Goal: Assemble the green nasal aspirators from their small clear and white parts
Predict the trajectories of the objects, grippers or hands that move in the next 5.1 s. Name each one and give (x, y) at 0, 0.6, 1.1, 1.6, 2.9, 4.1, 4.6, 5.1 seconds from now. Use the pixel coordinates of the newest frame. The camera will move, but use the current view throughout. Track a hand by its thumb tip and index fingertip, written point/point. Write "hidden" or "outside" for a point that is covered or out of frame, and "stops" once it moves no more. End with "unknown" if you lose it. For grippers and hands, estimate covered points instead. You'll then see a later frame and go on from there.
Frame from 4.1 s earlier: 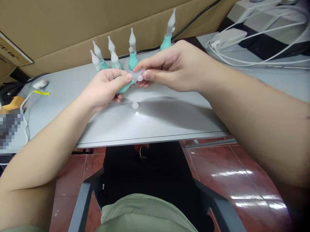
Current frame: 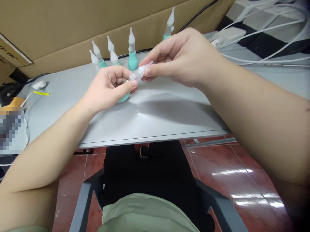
green aspirator bulb: (124, 98) (123, 99) (122, 99) (122, 100) (127, 83) (138, 73) stops
clear aspirator chamber: (135, 76) (136, 78) (133, 80) (134, 82) (139, 72) (138, 60) stops
white nozzle tip: (144, 69) (144, 72) (140, 74) (141, 77) (150, 60) (137, 47) (140, 46) (140, 46)
left hand: (142, 83)/(133, 83) (145, 86)/(134, 86) (138, 87)/(132, 86) (142, 92)/(132, 89) (153, 75)/(132, 71) (85, 30)/(75, 44) (85, 36)/(78, 47) (74, 52)/(78, 50)
right hand: (136, 76)/(138, 68) (137, 78)/(138, 72) (131, 79)/(139, 72) (129, 87)/(138, 77) (134, 78)/(139, 65) (134, 61)/(131, 52) (152, 22)/(149, 27) (155, 78)/(158, 78)

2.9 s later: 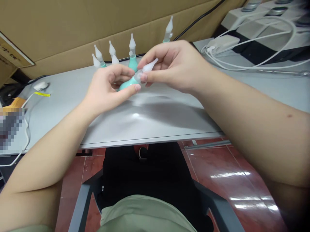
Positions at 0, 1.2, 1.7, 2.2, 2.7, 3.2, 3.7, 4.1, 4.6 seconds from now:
green aspirator bulb: (127, 86) (138, 76) stops
clear aspirator chamber: (139, 76) (138, 64) stops
white nozzle tip: (149, 66) (136, 53) (140, 51) stops
green aspirator bulb: hidden (104, 81) (104, 81) (104, 81) (104, 81) (104, 81) (97, 73) (90, 66) (101, 76)
clear aspirator chamber: (98, 70) (98, 70) (98, 70) (98, 70) (98, 70) (99, 69) (91, 56) (82, 43) (101, 53)
white nozzle tip: (95, 62) (95, 62) (95, 62) (95, 62) (95, 62) (96, 60) (87, 46) (79, 27) (103, 37)
left hand: (152, 80)/(132, 75) (89, 36)/(78, 49) (88, 41)/(81, 51) (76, 55)/(80, 54) (95, 65)/(89, 64) (103, 77)/(101, 76) (104, 62)/(97, 68) (93, 43)/(92, 51) (118, 59)/(105, 62)
right hand: (134, 81)/(139, 70) (134, 65)/(132, 57) (151, 30)/(149, 34) (154, 81)/(157, 81) (144, 99)/(154, 97) (150, 94)/(158, 96) stops

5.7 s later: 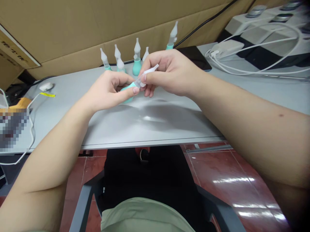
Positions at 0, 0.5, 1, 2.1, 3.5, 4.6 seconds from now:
green aspirator bulb: (128, 93) hidden hidden (132, 99) (131, 95) (120, 91)
clear aspirator chamber: (140, 82) (143, 87) (143, 87) (144, 89) (147, 78) (146, 94)
white nozzle tip: (150, 72) (154, 74) (155, 74) (157, 77) (162, 66) (152, 84)
right hand: (133, 80)/(142, 80) (127, 84)/(144, 83) (129, 86)/(146, 84) (140, 87)/(147, 87) (136, 75)/(148, 74) (138, 105)/(142, 96)

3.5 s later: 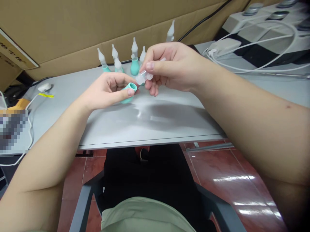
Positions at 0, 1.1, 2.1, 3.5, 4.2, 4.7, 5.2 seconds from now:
green aspirator bulb: (128, 93) (118, 90) (125, 98) stops
clear aspirator chamber: (144, 77) (143, 93) (139, 92) (134, 89) (127, 76) (127, 76) (128, 78)
white nozzle tip: (157, 64) (149, 83) (147, 81) (141, 83) (126, 117) stops
left hand: (141, 93)/(139, 91) (120, 90)/(119, 85) (134, 84)/(124, 77) (144, 97)/(130, 90) (133, 81)/(129, 69) (136, 80)/(125, 68) (139, 84)/(122, 70)
right hand: (132, 73)/(144, 73) (135, 104)/(139, 95) (131, 95)/(135, 88) (130, 84)/(137, 81) (127, 118)/(124, 120) (127, 94)/(141, 93) (122, 79)/(138, 77)

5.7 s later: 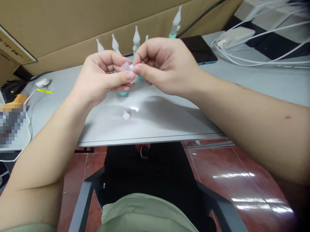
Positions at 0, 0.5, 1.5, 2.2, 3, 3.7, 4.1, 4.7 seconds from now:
clear aspirator chamber: (128, 71) (130, 73) (131, 75) (129, 74) (129, 80) (129, 84) (128, 80) (128, 80)
small translucent valve plug: (132, 67) (133, 69) (134, 71) (133, 69) (134, 77) (134, 81) (134, 76) (133, 78)
left hand: (139, 77)/(128, 69) (147, 75)/(129, 71) (148, 77)/(130, 75) (148, 76)/(130, 73) (140, 88)/(129, 77) (141, 91)/(127, 80) (144, 88)/(129, 79) (146, 87)/(125, 78)
right hand: (118, 72)/(138, 70) (124, 77)/(139, 72) (123, 78)/(138, 74) (124, 74)/(136, 73) (126, 77)/(137, 78) (128, 84)/(138, 82) (125, 78)/(136, 77) (125, 80)/(134, 76)

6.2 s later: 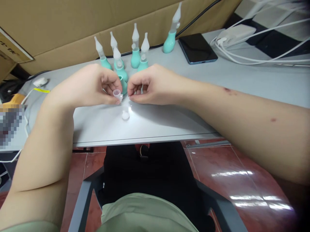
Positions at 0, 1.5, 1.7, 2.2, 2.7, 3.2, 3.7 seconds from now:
white nozzle tip: (125, 115) (128, 99) (132, 79) (127, 71) (126, 74) (128, 80) (129, 80)
left hand: (137, 103)/(130, 93) (127, 93)/(134, 76) (128, 94)/(145, 59) (141, 83)/(142, 71) (145, 89)/(140, 79) (137, 89)/(131, 84) (137, 90)/(131, 83)
right hand: (134, 98)/(133, 98) (126, 100)/(128, 98) (123, 87)/(132, 79) (124, 80)/(134, 72) (123, 78)/(134, 77) (129, 88)/(134, 81) (129, 91)/(135, 81)

